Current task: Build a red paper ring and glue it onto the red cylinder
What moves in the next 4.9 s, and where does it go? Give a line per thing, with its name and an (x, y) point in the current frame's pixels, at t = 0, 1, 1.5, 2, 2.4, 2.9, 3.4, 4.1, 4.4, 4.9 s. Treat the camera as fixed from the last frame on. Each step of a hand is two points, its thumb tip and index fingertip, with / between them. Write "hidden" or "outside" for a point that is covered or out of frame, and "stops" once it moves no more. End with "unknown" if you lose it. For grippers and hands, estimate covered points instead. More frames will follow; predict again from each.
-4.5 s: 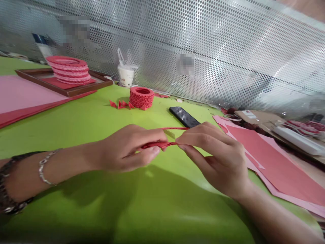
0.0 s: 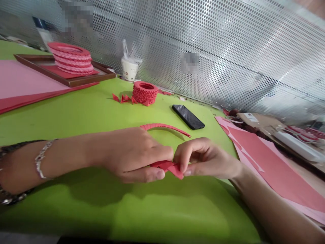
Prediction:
curved red paper chain: (146, 127) (144, 126) (133, 120) (134, 117) (138, 142) (138, 142) (138, 142) (138, 142) (138, 142) (142, 117)
small folded red paper unit: (178, 171) (173, 167) (167, 168) hidden hidden hidden hidden hidden hidden hidden
small folded red paper unit: (146, 103) (146, 103) (146, 103) (146, 103) (144, 99) (148, 95) (164, 102) (165, 112) (171, 113) (182, 129)
left hand: (162, 172)/(153, 171) (165, 177)/(152, 170) (167, 185)/(152, 166) (161, 177)/(154, 161) (164, 143)/(153, 137) (152, 111)/(152, 101) (160, 115)/(176, 93) (160, 123)/(154, 129) (157, 156)/(160, 136) (138, 177)/(149, 162)
right hand: (184, 176)/(183, 170) (176, 170)/(177, 163) (173, 167)/(173, 161) (163, 124)/(164, 130) (146, 104)/(144, 105) (149, 103)/(148, 104) (162, 113)/(160, 106) (165, 123)/(162, 123) (172, 119)/(166, 119) (179, 136)/(175, 139)

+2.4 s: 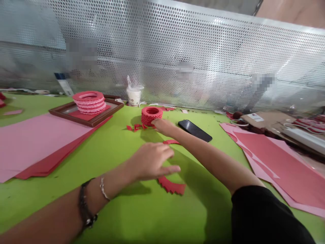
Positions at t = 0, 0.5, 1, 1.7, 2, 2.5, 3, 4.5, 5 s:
curved red paper chain: (164, 181) (164, 181) (164, 181) (164, 181) (164, 181) (157, 153) (169, 148) (175, 152) (174, 156)
small folded red paper unit: (153, 126) (160, 132) (175, 145) (176, 151) (180, 151) (190, 159) (195, 167) (202, 167) (199, 170)
left hand: (181, 171)/(169, 163) (164, 140)/(162, 131) (173, 146)/(183, 128) (174, 153)/(170, 159) (178, 183)/(175, 161) (166, 204)/(171, 188) (171, 173)/(176, 175) (184, 171)/(184, 174) (184, 177)/(191, 179)
right hand: (155, 129)/(153, 129) (161, 134)/(159, 135) (175, 146)/(172, 141) (179, 154)/(176, 154) (184, 148)/(179, 149) (191, 158)/(188, 161) (194, 168)/(194, 168) (197, 170)/(197, 175) (202, 175)/(196, 176)

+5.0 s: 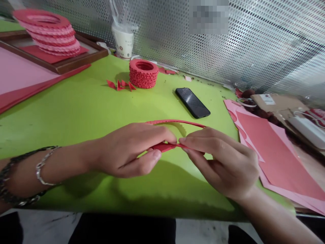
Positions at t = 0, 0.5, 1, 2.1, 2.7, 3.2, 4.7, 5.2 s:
curved red paper chain: (151, 123) hidden hidden (150, 122) (152, 126) (149, 125) (146, 126) (146, 127)
small folded red paper unit: (181, 146) (179, 147) (178, 146) (179, 139) (178, 144) (175, 144) (179, 148) (172, 146)
left hand: (160, 150)/(169, 153) (162, 151)/(174, 150) (163, 149)/(173, 149) (164, 144)/(173, 142) (166, 151)/(172, 150) (167, 148)/(171, 148) (159, 153)/(155, 157) (160, 152)/(164, 155)
right hand: (185, 151)/(176, 152) (185, 148)/(184, 157) (187, 145)/(181, 156) (183, 142)/(178, 142) (185, 145)/(176, 147) (184, 146)/(174, 144) (176, 151)/(168, 150) (179, 149)/(173, 151)

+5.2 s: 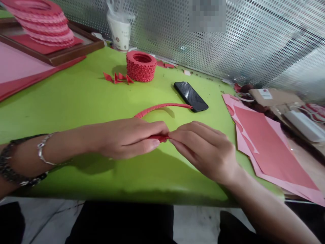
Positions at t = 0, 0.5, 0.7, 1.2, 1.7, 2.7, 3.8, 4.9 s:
small folded red paper unit: (169, 137) (170, 137) (171, 137) (171, 135) (179, 137) (168, 138) (171, 163) (170, 160)
left hand: (157, 142)/(161, 146) (161, 140)/(169, 143) (163, 142)/(169, 142) (164, 144)/(168, 142) (160, 144)/(168, 142) (163, 142)/(169, 143) (160, 170)/(165, 166) (163, 167)/(168, 162)
right hand: (175, 139)/(171, 142) (177, 140)/(176, 146) (177, 140)/(177, 147) (180, 140)/(178, 149) (178, 139)/(174, 144) (178, 140)/(173, 143) (172, 173)/(178, 159) (170, 170)/(174, 156)

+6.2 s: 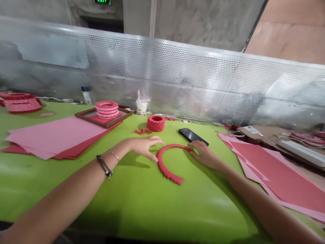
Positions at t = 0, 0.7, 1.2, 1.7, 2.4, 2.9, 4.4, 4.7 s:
curved red paper chain: (159, 155) (159, 155) (159, 155) (159, 155) (159, 155) (159, 155) (183, 151) (183, 151)
small folded red paper unit: (137, 131) (136, 130) (186, 156) (185, 158) (185, 162) (193, 149) (199, 164) (198, 163)
left hand: (157, 160)/(163, 144) (138, 129)/(138, 131) (192, 159)/(184, 159) (188, 162)/(190, 160) (182, 162)/(176, 168) (180, 187)/(183, 172) (184, 163)/(189, 166) (185, 162)/(189, 165)
right hand: (189, 151)/(185, 147) (191, 147)/(188, 144) (185, 165)/(178, 159) (190, 159)/(180, 153) (186, 163)/(183, 166) (193, 151)/(189, 151) (197, 164)/(195, 169) (197, 163)/(196, 166)

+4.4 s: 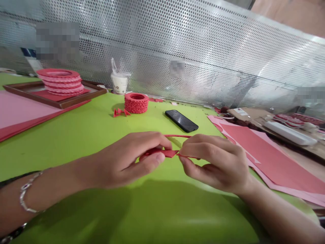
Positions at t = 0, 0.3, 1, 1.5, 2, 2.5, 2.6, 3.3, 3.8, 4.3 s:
curved red paper chain: (167, 136) (166, 136) (165, 135) (162, 133) (154, 134) (142, 138) (141, 137) (140, 141) (130, 128) (133, 130)
small folded red paper unit: (186, 156) (185, 154) (174, 149) (173, 148) (175, 156) (178, 165) (176, 167) (179, 175) (178, 162) (176, 166)
left hand: (162, 155)/(172, 157) (165, 153)/(172, 157) (163, 151)/(170, 154) (164, 153)/(165, 156) (163, 158)/(161, 164) (163, 169)/(163, 170) (163, 172)/(164, 171) (165, 183)/(162, 178) (168, 170)/(161, 164) (166, 173)/(160, 168)
right hand: (183, 156)/(180, 164) (183, 154)/(181, 159) (180, 154)/(177, 154) (179, 152)/(179, 156) (173, 168)/(170, 157) (181, 171)/(178, 163) (179, 174)/(176, 164) (184, 181)/(178, 168) (184, 161)/(181, 155) (181, 165)/(176, 157)

